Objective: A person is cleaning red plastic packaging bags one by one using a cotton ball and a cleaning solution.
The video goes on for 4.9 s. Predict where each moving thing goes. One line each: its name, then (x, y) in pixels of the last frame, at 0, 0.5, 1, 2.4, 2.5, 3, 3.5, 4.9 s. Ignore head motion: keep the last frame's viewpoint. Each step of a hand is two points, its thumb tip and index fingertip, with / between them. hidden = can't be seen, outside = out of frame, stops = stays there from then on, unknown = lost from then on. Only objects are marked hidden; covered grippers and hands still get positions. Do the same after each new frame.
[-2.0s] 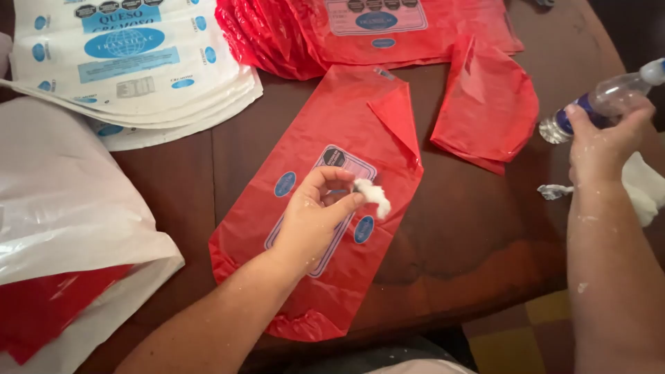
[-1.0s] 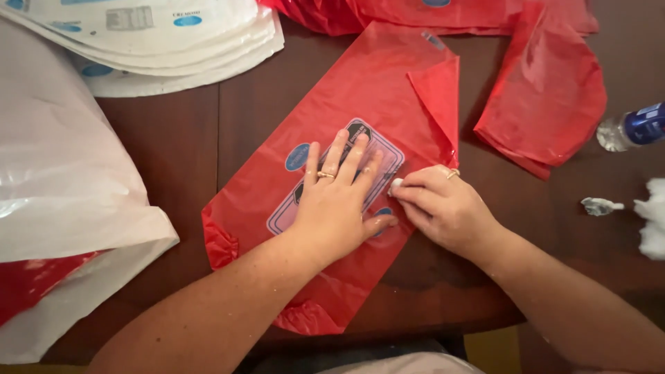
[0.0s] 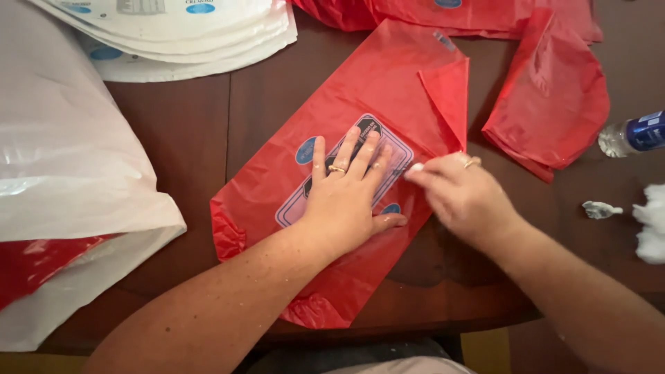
small cotton ball: (416, 169) (405, 179) (416, 162) (402, 188) (397, 190) (405, 178) (416, 165) (428, 186)
right hand: (426, 185)/(414, 173) (413, 199)/(402, 186) (425, 176)/(415, 165) (410, 201)/(399, 193) (404, 206)/(394, 196) (412, 192)/(401, 183) (423, 175)/(413, 168) (432, 187)/(426, 178)

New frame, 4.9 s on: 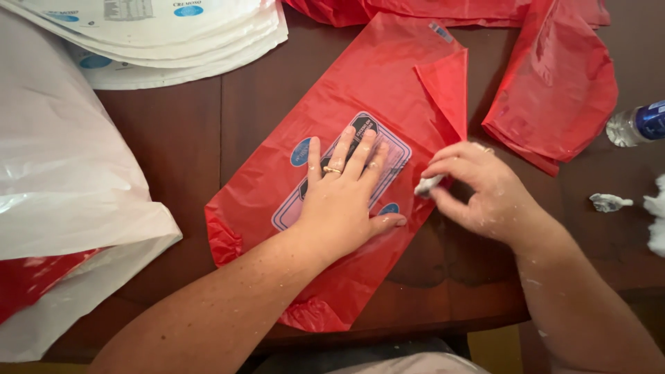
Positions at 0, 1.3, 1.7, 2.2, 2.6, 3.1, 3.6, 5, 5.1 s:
small cotton ball: (426, 186) (420, 158) (420, 157) (429, 143) (460, 140) (469, 133) outside outside outside
red plastic packaging bag: (345, 172) (345, 174) (345, 174) (347, 177) (346, 176) (378, 177) outside outside outside
left hand: (402, 222)/(384, 147) (402, 223)/(383, 147) (402, 222)/(383, 148) (403, 224)/(385, 148) (379, 269)/(359, 260) (277, 316)/(274, 310) (400, 35)/outside (581, 172)/(570, 130) (578, 145)/(569, 133)
right hand: (431, 187)/(424, 178) (443, 160)/(417, 156) (435, 158)/(422, 150) (447, 146)/(431, 141) (471, 142)/(457, 138) (481, 136)/(467, 129) outside outside outside

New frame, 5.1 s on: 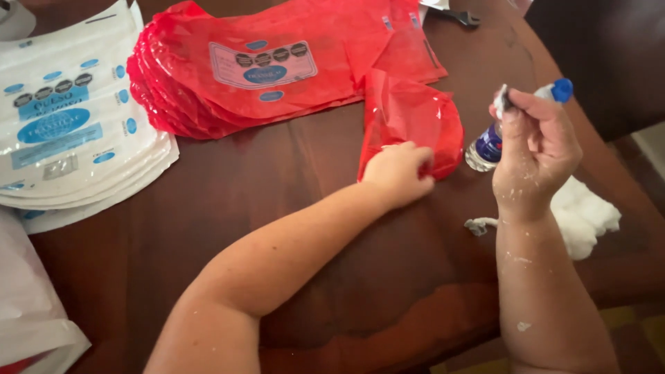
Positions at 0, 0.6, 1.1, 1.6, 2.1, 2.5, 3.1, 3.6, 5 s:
small cotton ball: (502, 101) (411, 143) (360, 206) (381, 166) (335, 256) (316, 274) (322, 254) (347, 236) (308, 268)
red plastic packaging bag: (412, 125) (330, 183) (301, 206) (284, 230) (283, 245) stops
left hand: (431, 180)/(426, 171) (254, 216)/(244, 221) (269, 302)/(254, 244) (239, 364)/(227, 321) (315, 300)/(339, 238) (310, 304)/(344, 230) stops
right hand: (512, 109)/(513, 99) (420, 147)/(413, 140) (373, 204)/(362, 205) (392, 164)/(379, 163) (346, 260)/(336, 251) (327, 287)/(320, 275) (333, 265)/(320, 249) (358, 244)/(347, 236) (316, 277)/(304, 266)

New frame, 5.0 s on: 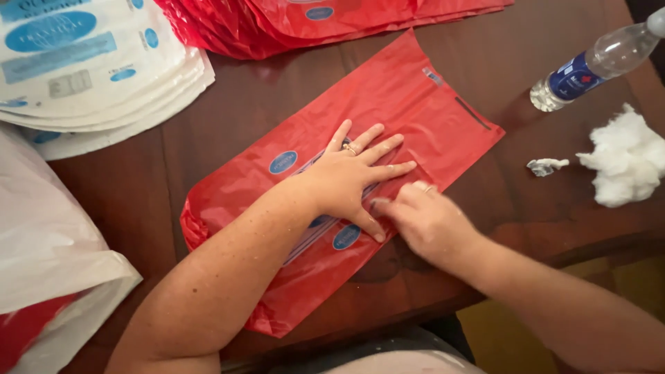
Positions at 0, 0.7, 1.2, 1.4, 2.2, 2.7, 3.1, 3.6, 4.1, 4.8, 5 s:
small cotton ball: (376, 206) (476, 178) (450, 162) (453, 149) outside outside (443, 3) (290, 172) (296, 217) (299, 224) (298, 229)
red plastic packaging bag: (343, 181) (347, 193) (330, 189) (326, 184) (372, 68) outside outside outside stops
bundle of folded red plastic bags: (26, 327) (26, 327) (26, 327) (26, 327) (26, 327) (26, 327) (26, 327) (26, 327) (26, 327) outside outside
left hand: (382, 244)/(413, 166) (399, 194)/(398, 128) (263, 310)/(216, 235) (238, 283)/(219, 263) (191, 117)/(208, 93) outside outside (271, 229)/(253, 215) (39, 343)/(36, 330) outside outside
right hand: (387, 215)/(371, 205) (486, 181)/(479, 170) (460, 163)/(452, 164) (467, 154)/(457, 150) outside outside outside (301, 172)/(290, 154) (304, 217)/(299, 209) (313, 223)/(305, 219) (313, 228)/(305, 223)

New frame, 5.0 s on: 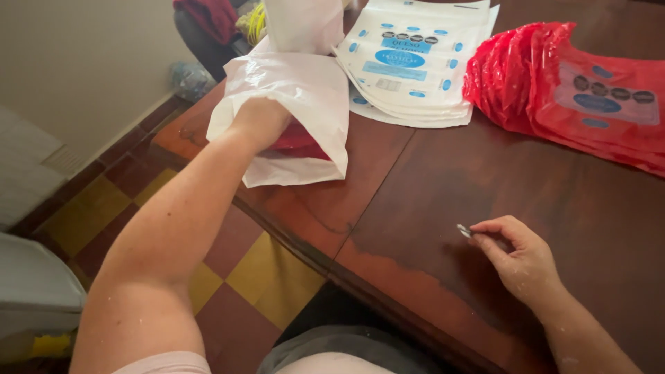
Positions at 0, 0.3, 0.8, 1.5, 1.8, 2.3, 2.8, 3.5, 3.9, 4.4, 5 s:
small cotton ball: (464, 232) (469, 229) (466, 232) (453, 231) (409, 209) hidden hidden hidden hidden hidden (447, 187)
white plastic bag: (285, 104) (285, 104) (285, 104) (285, 104) (285, 104) (283, 113) (274, 144) (267, 129) (260, 125) (274, 119) (299, 121)
bundle of folded red plastic bags: (296, 142) (284, 144) (298, 148) (286, 142) (284, 143) (291, 157) (285, 189) (282, 167) (309, 152) (314, 164) (381, 229)
left hand: (294, 102)/(293, 93) (304, 88)/(285, 85) (285, 154)/(292, 138) (295, 142)/(305, 132) (313, 163)/(313, 134) (317, 158)/(313, 134) (277, 163)/(293, 158) (255, 180)/(262, 161) (293, 170)/(292, 145) (273, 205)/(278, 164) (275, 161)/(273, 140)
right hand: (476, 239)/(473, 231) (483, 237)/(479, 229) (480, 238)/(475, 233) (467, 241)/(453, 242) (398, 234)/(402, 211) (334, 152)/(339, 126) (348, 135)/(347, 118) (332, 132)/(340, 114) (305, 199)/(294, 130) (342, 189)/(326, 169) (450, 216)/(448, 194)

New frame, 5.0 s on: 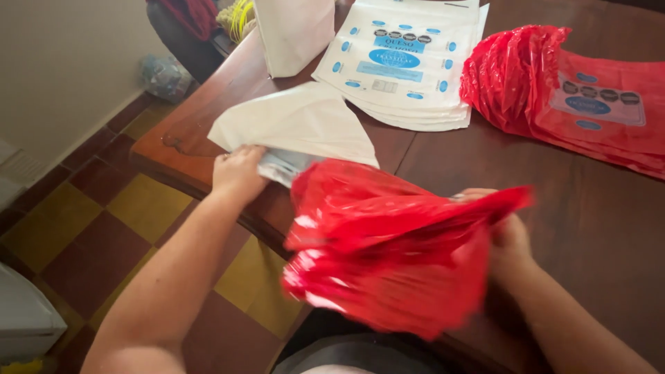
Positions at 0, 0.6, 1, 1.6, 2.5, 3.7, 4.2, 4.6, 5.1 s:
small cotton ball: (459, 197) (539, 247) (523, 290) (511, 277) (495, 259) hidden (509, 234) (470, 243) hidden
white plastic bag: (294, 127) (271, 119) stops
bundle of folded red plastic bags: (395, 244) (464, 268) (458, 271) (519, 212) (456, 221) (521, 243) (512, 240) (509, 236) (534, 233)
left hand: (270, 170)/(267, 147) (350, 276)/(379, 220) (389, 287)/(421, 278) (484, 224)/(463, 163) (387, 195)/(416, 206) (416, 230)/(410, 209) (424, 229)/(407, 208) (413, 204)/(410, 206) (409, 209)/(400, 201)
right hand: (463, 227)/(462, 205) (554, 265)/(538, 257) (527, 331)/(520, 296) (560, 270)/(591, 260) (483, 284)/(494, 259) outside (470, 313)/(504, 231) (470, 285)/(468, 245) (650, 269)/outside

